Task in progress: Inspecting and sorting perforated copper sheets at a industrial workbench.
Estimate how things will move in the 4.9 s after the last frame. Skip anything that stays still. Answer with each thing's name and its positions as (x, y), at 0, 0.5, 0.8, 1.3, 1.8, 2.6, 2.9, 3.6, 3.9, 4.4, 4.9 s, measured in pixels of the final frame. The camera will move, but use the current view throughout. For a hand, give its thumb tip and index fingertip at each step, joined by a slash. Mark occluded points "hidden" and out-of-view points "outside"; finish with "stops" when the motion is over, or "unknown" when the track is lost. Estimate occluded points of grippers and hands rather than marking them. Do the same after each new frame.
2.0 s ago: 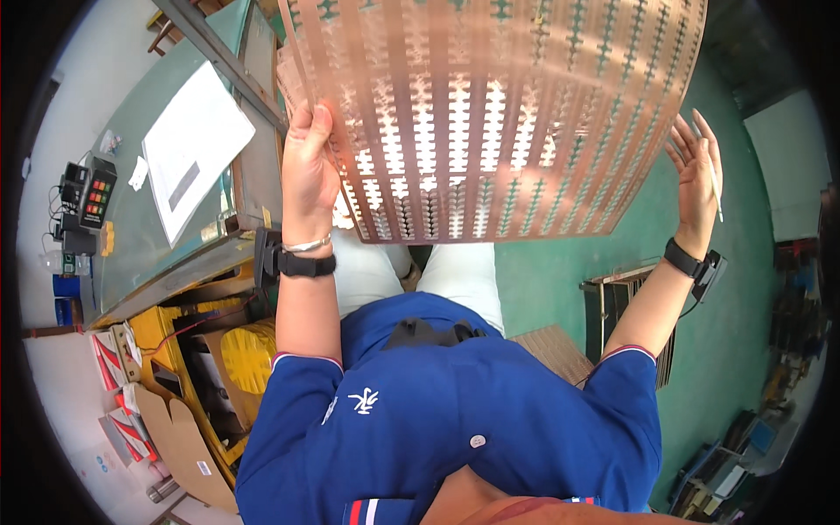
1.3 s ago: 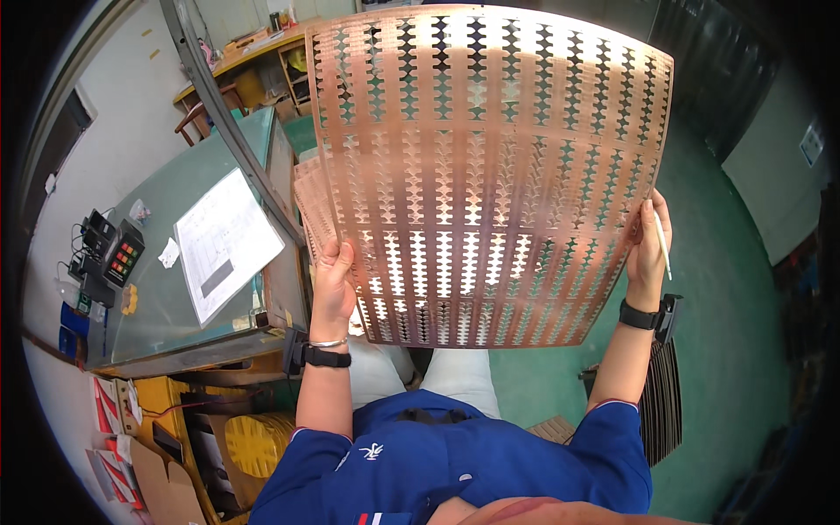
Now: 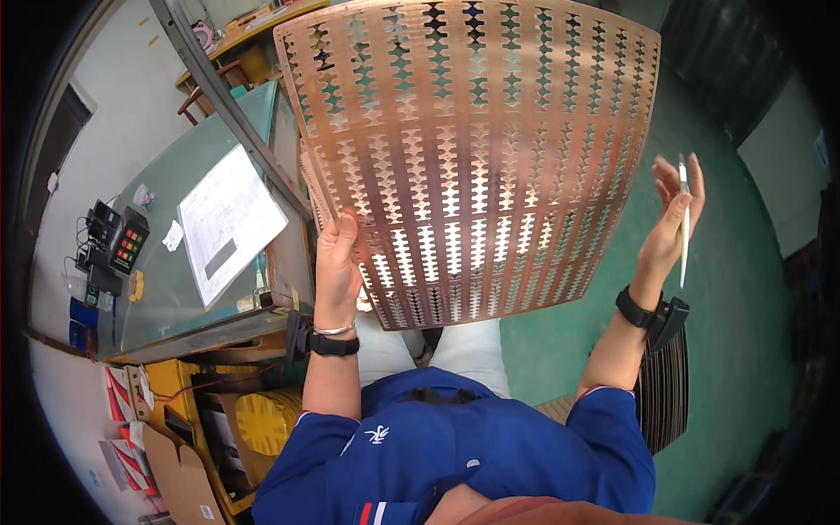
perforated copper sheet: (466, 160) (474, 163) (474, 164) (473, 167) (476, 164) (478, 169) (481, 168) (482, 169) (481, 168) (478, 164) (476, 161)
white pen-shaped craft knife: (684, 220) (586, 214) (591, 213) (600, 202) (597, 210) (615, 182) (599, 187) (580, 190) (592, 204) (648, 198) (640, 197)
right hand: (684, 191)/(683, 160) (551, 190)/(554, 174) (553, 183)/(560, 176) (563, 171)/(565, 178) (566, 175)/(567, 186) (591, 156)/(585, 138) (569, 148)/(570, 133) (560, 159)/(565, 139) (571, 172)/(577, 152) (635, 165)/(632, 152) (627, 172)/(630, 163)

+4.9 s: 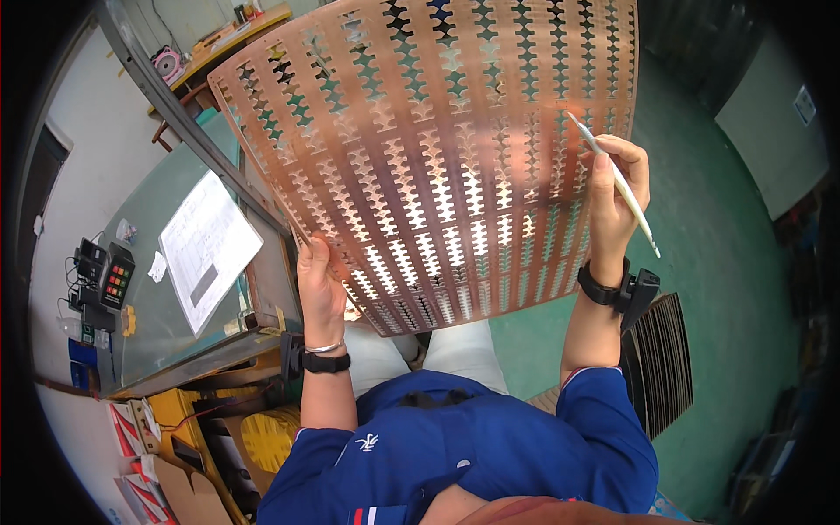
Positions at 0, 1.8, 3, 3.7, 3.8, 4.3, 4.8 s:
perforated copper sheet: (444, 160) (467, 198) (415, 190) (432, 184) (432, 185) (432, 190) (434, 205)
white pen-shaped craft knife: (617, 179) hidden (670, 195) (535, 221) (532, 222) (526, 230) (648, 243)
left hand: (313, 241)/(325, 227) (316, 198)/(310, 169) (311, 231)/(303, 199) (309, 236)/(304, 202) (311, 236)/(306, 203) (316, 238)/(310, 206) (310, 232)/(306, 204)

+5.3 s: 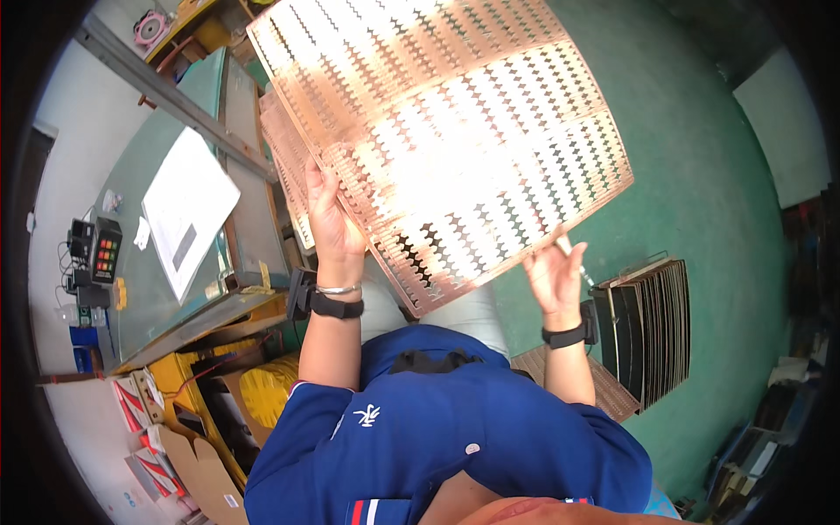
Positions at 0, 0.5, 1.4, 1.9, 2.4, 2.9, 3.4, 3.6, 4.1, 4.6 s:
perforated copper sheet: (440, 131) (557, 101) (495, 64) (495, 64) (495, 64) hidden hidden hidden hidden hidden
white pen-shaped craft knife: (572, 256) (625, 256) (534, 132) (513, 127) (537, 93) (624, 155) (636, 177) (637, 179) (632, 186) (630, 191)
perforated copper sheet: (286, 157) (286, 157) (372, 136) (356, 139) (351, 135) (401, 144) (409, 148) (406, 144) (397, 115) (429, 83)
left hand: (328, 170)/(320, 144) (396, 181)/(398, 164) (318, 217)/(313, 204) (328, 218)/(322, 205) (302, 216)/(298, 212) (333, 195)/(328, 179) (323, 197)/(317, 176) (320, 196)/(313, 175) (314, 202)/(303, 181) (305, 203)/(298, 178)
right hand: (586, 241)/(555, 213) (617, 216)/(615, 197) (544, 118)/(539, 113) (502, 121)/(501, 111) (506, 84)/(494, 81) (600, 133)/(588, 122) (613, 155)/(601, 142) (614, 157)/(603, 142) (610, 168)/(601, 149) (617, 184)/(599, 158)

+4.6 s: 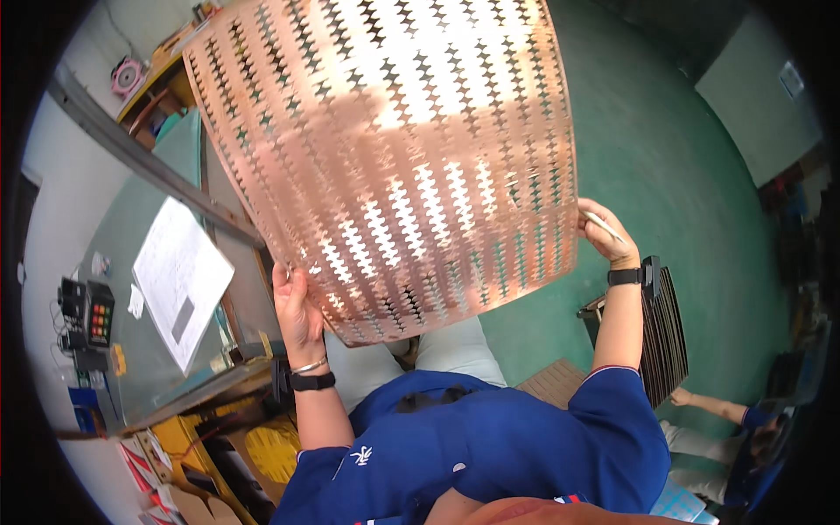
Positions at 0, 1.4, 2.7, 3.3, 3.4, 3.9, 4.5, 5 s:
white pen-shaped craft knife: (602, 226) (645, 194) hidden (622, 265) (622, 266) (621, 274) (607, 266) (599, 269)
perforated copper sheet: (407, 164) (448, 149) (447, 233) (424, 224) (424, 225) (414, 199) (406, 145) (420, 139)
left hand: (297, 276)/(287, 251) (283, 222)/(284, 193) (304, 247)/(302, 213) (278, 251)/(268, 217) (276, 252)/(266, 219) (273, 261)/(259, 229) (299, 269)/(282, 233) (313, 268)/(291, 231)
right hand: (590, 222)/(570, 198) (632, 158)/(619, 147) (629, 179)/(604, 147) (602, 241)/(591, 235) (602, 243)/(592, 237) (600, 250)/(592, 245) (590, 245)/(584, 245) (585, 250)/(581, 249)

